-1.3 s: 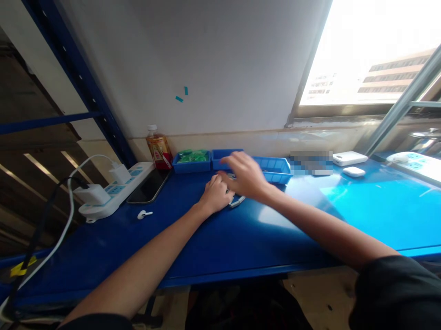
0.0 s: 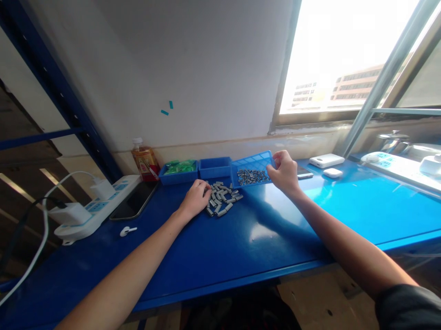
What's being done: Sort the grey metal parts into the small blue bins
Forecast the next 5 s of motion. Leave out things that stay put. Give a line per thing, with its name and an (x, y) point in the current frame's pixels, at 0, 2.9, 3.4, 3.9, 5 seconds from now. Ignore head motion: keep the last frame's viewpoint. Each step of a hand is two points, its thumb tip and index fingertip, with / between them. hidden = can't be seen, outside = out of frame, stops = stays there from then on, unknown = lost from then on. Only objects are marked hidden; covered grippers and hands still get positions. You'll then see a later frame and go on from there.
small blue plastic bin: (253, 171) (252, 162) stops
bunch of small grey metal parts: (252, 176) (243, 191) stops
bunch of green plastic bags: (181, 166) hidden (184, 168) hidden (228, 175)
right hand: (271, 167)/(273, 160) (257, 169)/(258, 168) (252, 176)/(253, 174) (250, 178)/(251, 176) (247, 179)/(248, 178)

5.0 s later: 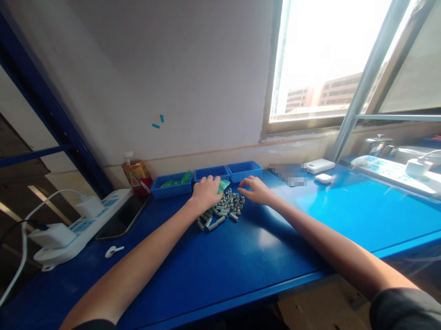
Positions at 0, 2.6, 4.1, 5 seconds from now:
bunch of green plastic bags: (220, 186) (210, 197) stops
bunch of green plastic bags: (176, 181) (179, 176) (181, 177) (203, 178)
left hand: (222, 192)/(220, 182) (186, 181)/(181, 185) (185, 179)/(182, 179) (208, 170)/(208, 171)

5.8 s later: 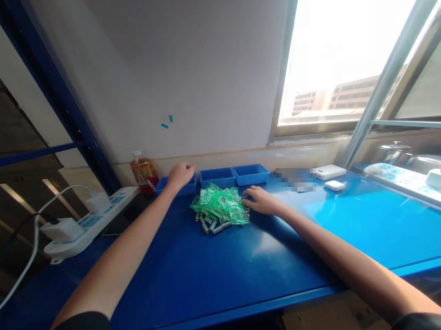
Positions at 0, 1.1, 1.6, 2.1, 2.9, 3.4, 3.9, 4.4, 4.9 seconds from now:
small green plastic bag: hidden hidden hidden hidden (207, 194) (220, 202) (224, 197) (226, 195) hidden
left hand: (196, 169)/(192, 172) (189, 187)/(188, 186) (188, 185)/(186, 184) (187, 186)/(185, 185) (200, 189)/(200, 187) (215, 197)/(211, 195) (195, 185)/(193, 184) (189, 179)/(182, 184) (203, 191)/(205, 194)
right hand: (243, 201)/(242, 196) (243, 201)/(243, 199) (243, 201)/(243, 199) (243, 201)/(243, 199) (243, 200)/(243, 198) (227, 205)/(231, 208) (232, 201)/(236, 205) (234, 198)/(237, 202) (231, 207)/(229, 207)

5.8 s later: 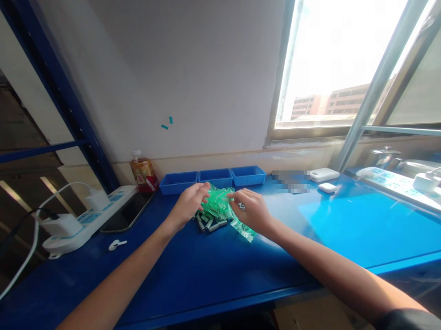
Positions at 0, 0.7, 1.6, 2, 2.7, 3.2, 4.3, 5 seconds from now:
small green plastic bag: hidden (225, 193) (215, 192) (209, 189) (198, 181) (224, 200) (220, 198) (221, 201)
left hand: (208, 187)/(211, 190) (223, 203)/(224, 200) (213, 195)/(210, 191) unknown
right hand: (232, 200)/(227, 201) (231, 195)/(227, 196) (227, 205)/(217, 196) (237, 200)/(226, 191) (233, 204)/(225, 203) (230, 200)/(228, 205) (229, 200)/(222, 199) (226, 202)/(227, 201)

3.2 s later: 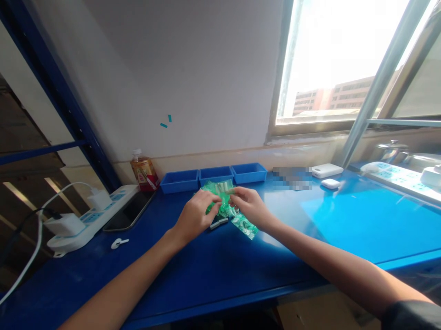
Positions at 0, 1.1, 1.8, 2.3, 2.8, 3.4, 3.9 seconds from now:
left hand: (220, 204)/(222, 203) (214, 191)/(217, 198) (221, 198)/(223, 200) (217, 198)/(219, 201) (190, 189)/(189, 188) (196, 190)/(190, 192) (224, 210)/(224, 210)
right hand: (231, 197)/(229, 202) (230, 197)/(223, 196) (227, 199)/(228, 199) (232, 200)/(225, 203) (229, 205)/(224, 206) (227, 212)/(222, 212) (228, 195)/(230, 200)

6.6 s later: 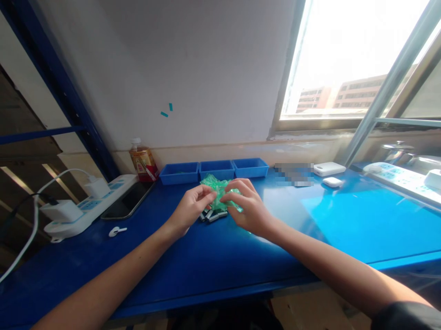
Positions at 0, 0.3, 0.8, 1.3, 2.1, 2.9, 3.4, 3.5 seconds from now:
small green plastic bag: (218, 194) (187, 159) (178, 171) stops
small green plastic bag: hidden hidden hidden (216, 181) (218, 189) (213, 208) (223, 198) (221, 194)
left hand: (216, 189)/(216, 195) (189, 164)/(188, 157) (198, 200)/(193, 196) (211, 188)/(205, 186) (214, 199)/(215, 200) (212, 198)/(208, 205) (218, 206)/(223, 205) (215, 197)/(217, 199)
right hand: (230, 202)/(222, 203) (230, 195)/(227, 195) (231, 198)/(228, 200) (221, 200)/(224, 199) (227, 196)/(230, 202) (226, 213)/(225, 218) (225, 190)/(227, 201) (225, 196)/(222, 195)

